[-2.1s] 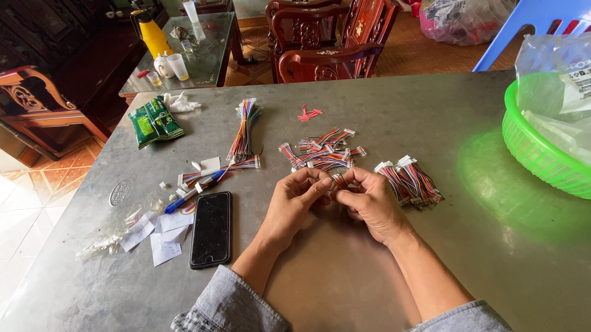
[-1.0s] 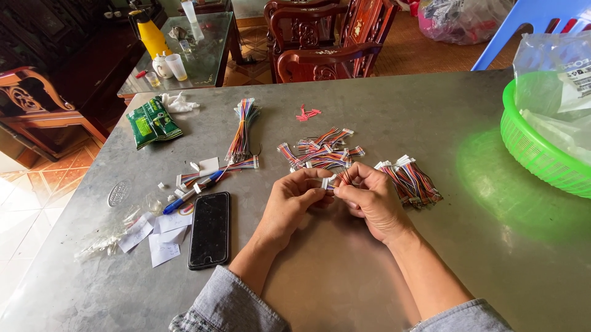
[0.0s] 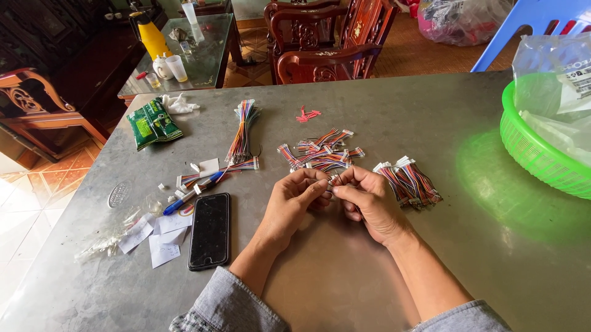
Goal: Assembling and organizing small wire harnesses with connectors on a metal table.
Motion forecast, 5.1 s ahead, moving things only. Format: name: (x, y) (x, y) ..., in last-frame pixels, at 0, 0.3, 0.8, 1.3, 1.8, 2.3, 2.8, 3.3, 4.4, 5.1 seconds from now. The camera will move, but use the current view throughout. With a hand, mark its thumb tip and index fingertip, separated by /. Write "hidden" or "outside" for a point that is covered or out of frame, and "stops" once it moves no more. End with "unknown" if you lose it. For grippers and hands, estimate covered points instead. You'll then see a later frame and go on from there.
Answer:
multicolored wire harness with white connectors: (339, 182) (340, 181) (340, 181) (339, 182) (338, 182) (339, 182) (339, 182) (339, 182) (347, 195) (332, 189)

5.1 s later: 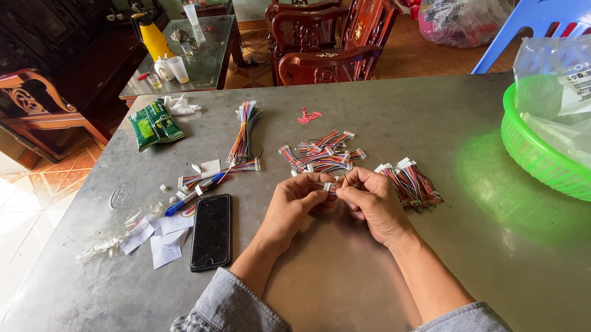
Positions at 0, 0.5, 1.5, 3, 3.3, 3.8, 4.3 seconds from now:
multicolored wire harness with white connectors: (332, 190) (331, 195) (331, 193) (319, 172) (317, 159) (343, 176) hidden
left hand: (329, 192)/(334, 181) (328, 194)/(334, 179) (329, 193)/(336, 179) (307, 198)/(307, 178) (310, 197)/(304, 167) (312, 197)/(314, 188) (327, 177)/(334, 185)
right hand: (334, 192)/(339, 194) (335, 193)/(340, 195) (336, 196)/(343, 196) (338, 173)/(333, 161) (335, 160)/(333, 160) (365, 173)/(358, 179) (335, 191)/(323, 181)

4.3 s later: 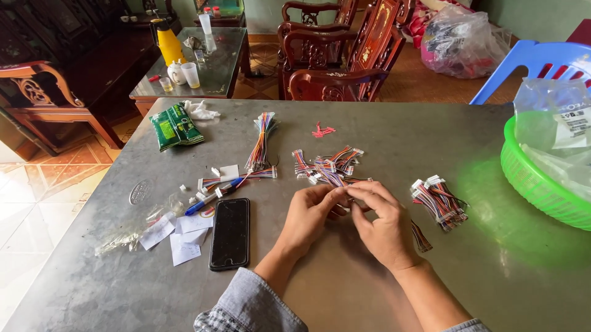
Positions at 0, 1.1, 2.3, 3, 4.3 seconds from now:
multicolored wire harness with white connectors: (334, 180) (360, 182) (361, 192) (352, 185) (342, 185)
left hand: (345, 188)/(350, 195) (348, 196)/(354, 203) (349, 207)/(352, 218) (350, 208)/(351, 213) (341, 201)/(341, 197)
right hand: (353, 201)/(344, 191) (347, 194)/(350, 201) (359, 187)/(363, 191) (392, 167)/(366, 179) (356, 196)/(357, 192)

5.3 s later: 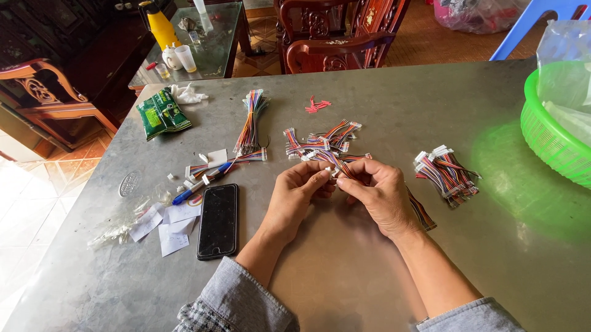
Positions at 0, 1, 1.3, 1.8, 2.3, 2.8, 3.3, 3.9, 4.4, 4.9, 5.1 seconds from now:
left hand: (328, 172)/(332, 166) (332, 173)/(335, 173) (331, 181)/(336, 166) (333, 185)/(339, 167) (333, 176)/(336, 171) (335, 181)/(338, 169) (332, 185)/(336, 167) (330, 183)/(335, 169) (337, 175)/(337, 174) (332, 186)/(337, 169) (331, 186)/(337, 169)

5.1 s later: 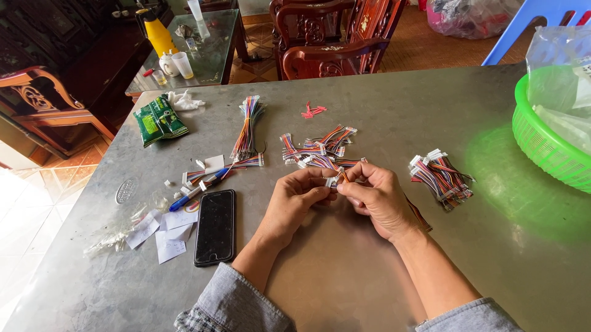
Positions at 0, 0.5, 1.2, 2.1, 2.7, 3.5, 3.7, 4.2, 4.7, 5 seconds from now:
left hand: (327, 191)/(333, 174) (328, 191)/(333, 173) (332, 178)/(333, 179) (332, 180)/(333, 184) (331, 181)/(332, 181) (329, 191)/(334, 174) (328, 191)/(334, 174) (328, 189)/(335, 174) (332, 185)/(336, 178) (334, 181)/(335, 180)

